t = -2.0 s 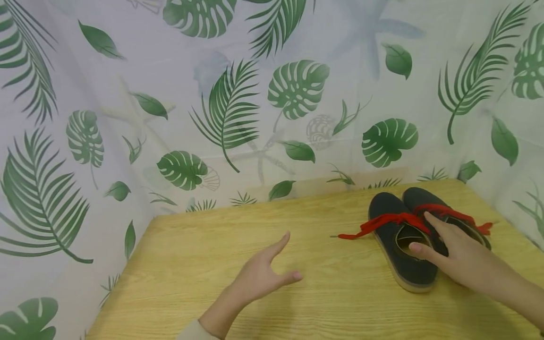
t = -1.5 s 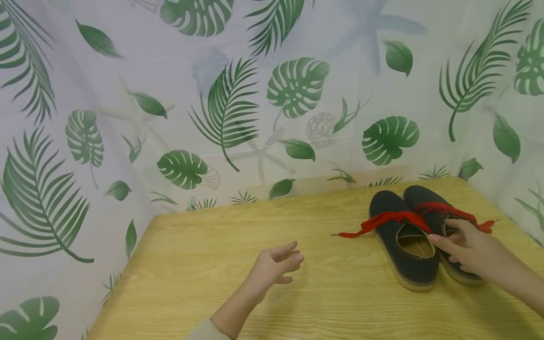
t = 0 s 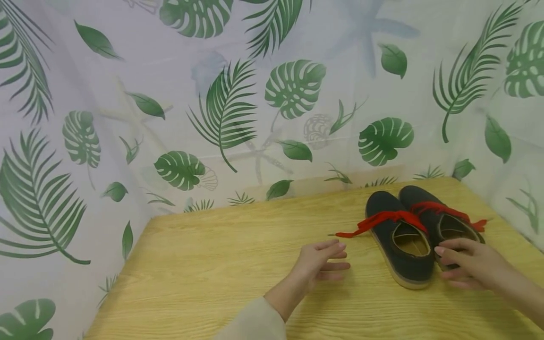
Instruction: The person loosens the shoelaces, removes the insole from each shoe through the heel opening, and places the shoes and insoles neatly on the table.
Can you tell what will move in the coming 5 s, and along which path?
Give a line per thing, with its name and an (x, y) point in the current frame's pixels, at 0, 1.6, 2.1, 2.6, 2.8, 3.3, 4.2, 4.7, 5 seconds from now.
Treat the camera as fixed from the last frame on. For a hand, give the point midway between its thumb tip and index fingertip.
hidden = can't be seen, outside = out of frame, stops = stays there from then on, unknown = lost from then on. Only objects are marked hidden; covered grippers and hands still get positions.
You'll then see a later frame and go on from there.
dark navy shoe with red laces: (399, 238) (399, 238) (398, 237) (391, 240) (388, 241) (383, 243) (364, 247) (353, 251) (349, 252)
red shoelace: (382, 218) (382, 218) (382, 218) (377, 218) (373, 221) (368, 222) (352, 227) (343, 230) (340, 231)
left hand: (346, 236) (390, 239) (389, 239) (384, 241) (381, 244) (376, 246) (359, 251) (351, 257) (348, 260)

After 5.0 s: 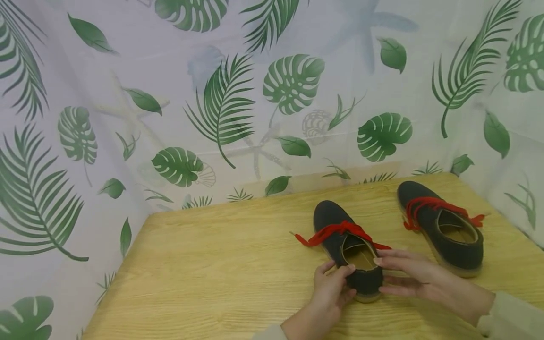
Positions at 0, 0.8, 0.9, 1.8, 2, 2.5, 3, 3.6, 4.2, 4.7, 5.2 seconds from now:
dark navy shoe with red laces: (348, 248) (348, 252) (349, 254) (348, 257) (346, 259) (342, 264) (339, 265) (337, 264) (328, 271) (326, 275) (325, 275)
red shoelace: (338, 228) (338, 231) (338, 233) (339, 236) (339, 237) (330, 245) (326, 249) (325, 254) (320, 266) (317, 269) (317, 269)
left hand: (346, 256) (351, 263) (353, 265) (345, 241) (346, 240) (327, 241) (322, 239) (320, 245) (316, 257) (313, 260) (312, 260)
right hand: (375, 249) (375, 253) (377, 255) (384, 257) (382, 257) (383, 255) (383, 252) (383, 248) (376, 244) (376, 249) (375, 250)

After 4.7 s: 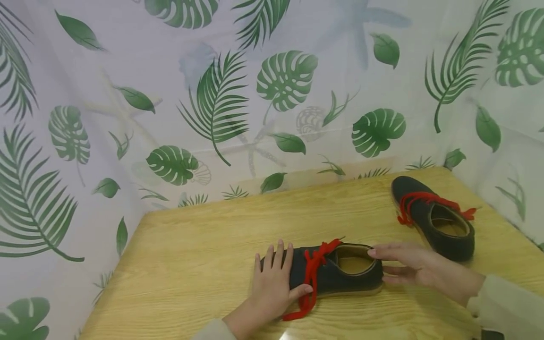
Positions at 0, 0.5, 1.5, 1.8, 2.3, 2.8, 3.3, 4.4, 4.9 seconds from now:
left hand: (308, 256) (308, 255) (303, 281) (308, 285) (310, 292) (318, 300) (322, 297) (334, 272) (283, 234)

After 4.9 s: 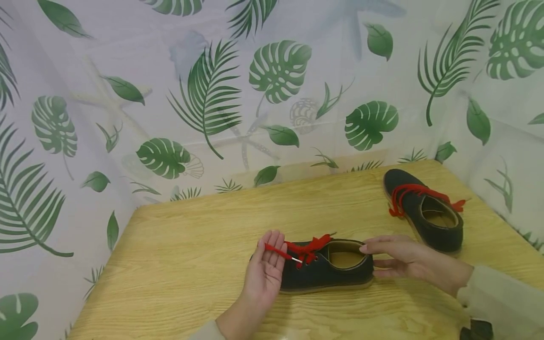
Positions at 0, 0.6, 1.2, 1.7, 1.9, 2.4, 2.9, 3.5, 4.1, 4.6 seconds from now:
red shoelace: (299, 250) (295, 249) (292, 249) (289, 249) (287, 249) (282, 249) (276, 251) (271, 254) (266, 260) (262, 265)
left hand: (276, 227) (259, 225) (243, 230) (229, 233) (223, 234) (199, 237) (179, 240) (157, 245) unknown

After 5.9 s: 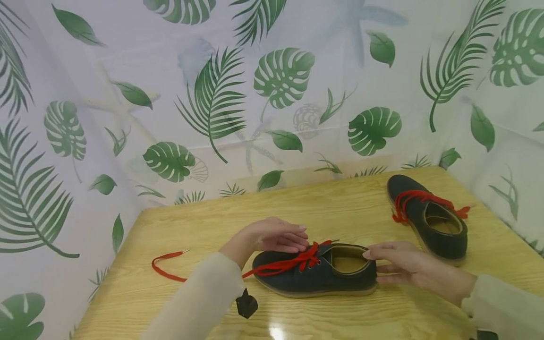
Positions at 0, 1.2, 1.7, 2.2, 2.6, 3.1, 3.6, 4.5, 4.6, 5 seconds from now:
red shoelace: (265, 269) (276, 266) (278, 264) (276, 261) (273, 259) (267, 257) (257, 255) (244, 259) stops
left hand: (311, 228) (321, 228) (311, 212) (291, 206) (277, 207) (257, 209) (236, 215) (198, 227) (201, 231) (205, 242)

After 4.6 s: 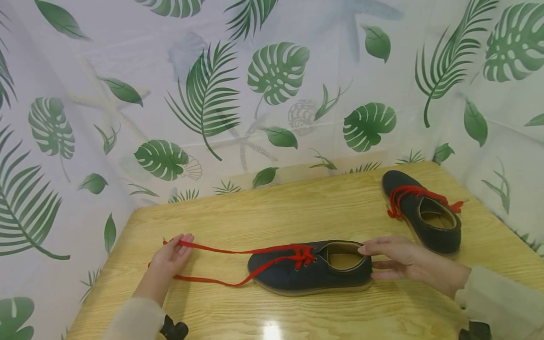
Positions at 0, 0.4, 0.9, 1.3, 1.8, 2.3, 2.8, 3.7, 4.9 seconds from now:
left hand: (196, 230) (200, 241) (242, 236) (262, 241) (287, 250) (310, 252) (314, 248) (318, 254) (311, 247)

